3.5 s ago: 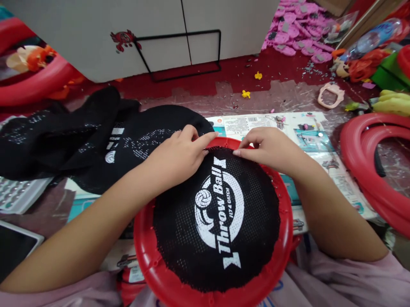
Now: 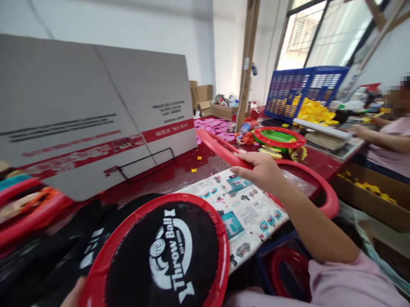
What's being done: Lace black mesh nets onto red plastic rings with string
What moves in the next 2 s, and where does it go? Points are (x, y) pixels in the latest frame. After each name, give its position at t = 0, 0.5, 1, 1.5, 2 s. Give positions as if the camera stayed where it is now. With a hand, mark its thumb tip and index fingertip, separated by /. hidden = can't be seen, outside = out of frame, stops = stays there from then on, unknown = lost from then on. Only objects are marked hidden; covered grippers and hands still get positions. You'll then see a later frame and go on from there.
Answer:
red plastic ring half with pegs: hidden (117, 189) (132, 185) (131, 189) (142, 186)
black Throw Ball mesh net: hidden (129, 184) (140, 186) (126, 190) (133, 189)
smooth red plastic ring cover: (234, 159) (167, 155) (159, 176) (163, 175) (145, 182)
right hand: (232, 169)/(232, 163) (181, 206)/(181, 184) (164, 236)/(166, 213) (165, 244)/(166, 226) (165, 247)/(162, 232)

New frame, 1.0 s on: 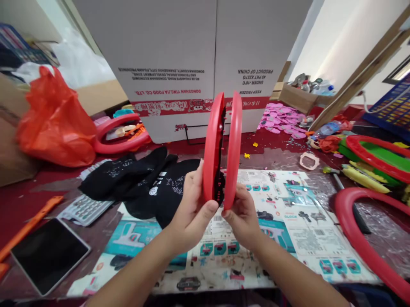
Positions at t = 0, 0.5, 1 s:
red plastic ring half with pegs: (213, 149) (218, 155) (223, 155)
left hand: (214, 203)/(205, 163) (224, 216)/(211, 170) (228, 222)/(210, 171)
right hand: (224, 214)/(231, 192) (223, 222)/(228, 205) (223, 225)/(224, 209)

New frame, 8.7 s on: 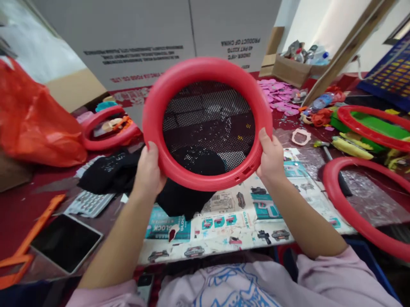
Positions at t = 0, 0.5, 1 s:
red plastic ring half with pegs: (208, 124) (101, 273) outside
smooth red plastic ring cover: (208, 124) (99, 271) outside
right hand: (262, 130)/(257, 134) (219, 191)/(220, 158) (195, 267)/(157, 295)

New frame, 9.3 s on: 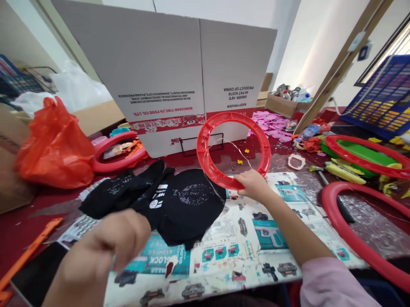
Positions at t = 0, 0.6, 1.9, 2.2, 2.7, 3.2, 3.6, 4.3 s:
red plastic ring half with pegs: (233, 151) (204, 163) (143, 200) (148, 206) (150, 209) (156, 212) (156, 210) (158, 215)
thin pale string: (242, 153) (201, 220) (223, 267) (225, 269) (224, 267) (216, 229) (234, 258) (218, 223)
left hand: (103, 223)/(116, 242) (192, 184)/(197, 219) (213, 211)/(219, 199) (211, 207)/(230, 215) (215, 244)/(219, 206) (215, 248)/(221, 211) (222, 229)/(221, 223) (221, 237)/(223, 208)
right hand: (240, 188)/(236, 180) (238, 186)/(233, 190) (214, 226)/(212, 228) (215, 224)/(214, 229) (213, 228)/(220, 230) (222, 217)/(223, 222) (219, 216)/(225, 220) (223, 211)/(223, 217)

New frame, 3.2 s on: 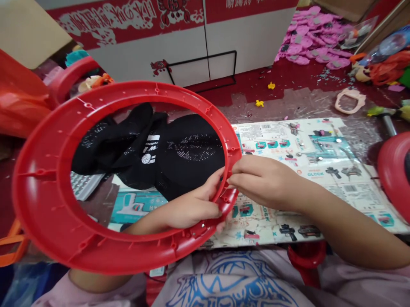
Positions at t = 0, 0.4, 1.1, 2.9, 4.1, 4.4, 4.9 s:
red plastic ring half with pegs: (131, 177) (130, 175) (136, 181) (151, 199) (110, 181) (118, 181) (137, 202)
thin pale string: (224, 194) (249, 229) (226, 188) (229, 179) (223, 182) (225, 181) (227, 179)
left hand: (223, 218)/(229, 169) (232, 196)/(231, 185) (231, 204)/(233, 167) (230, 202)/(228, 165) unknown
right hand: (234, 182)/(233, 185) (228, 179)/(236, 182) (234, 173)/(233, 179) unknown

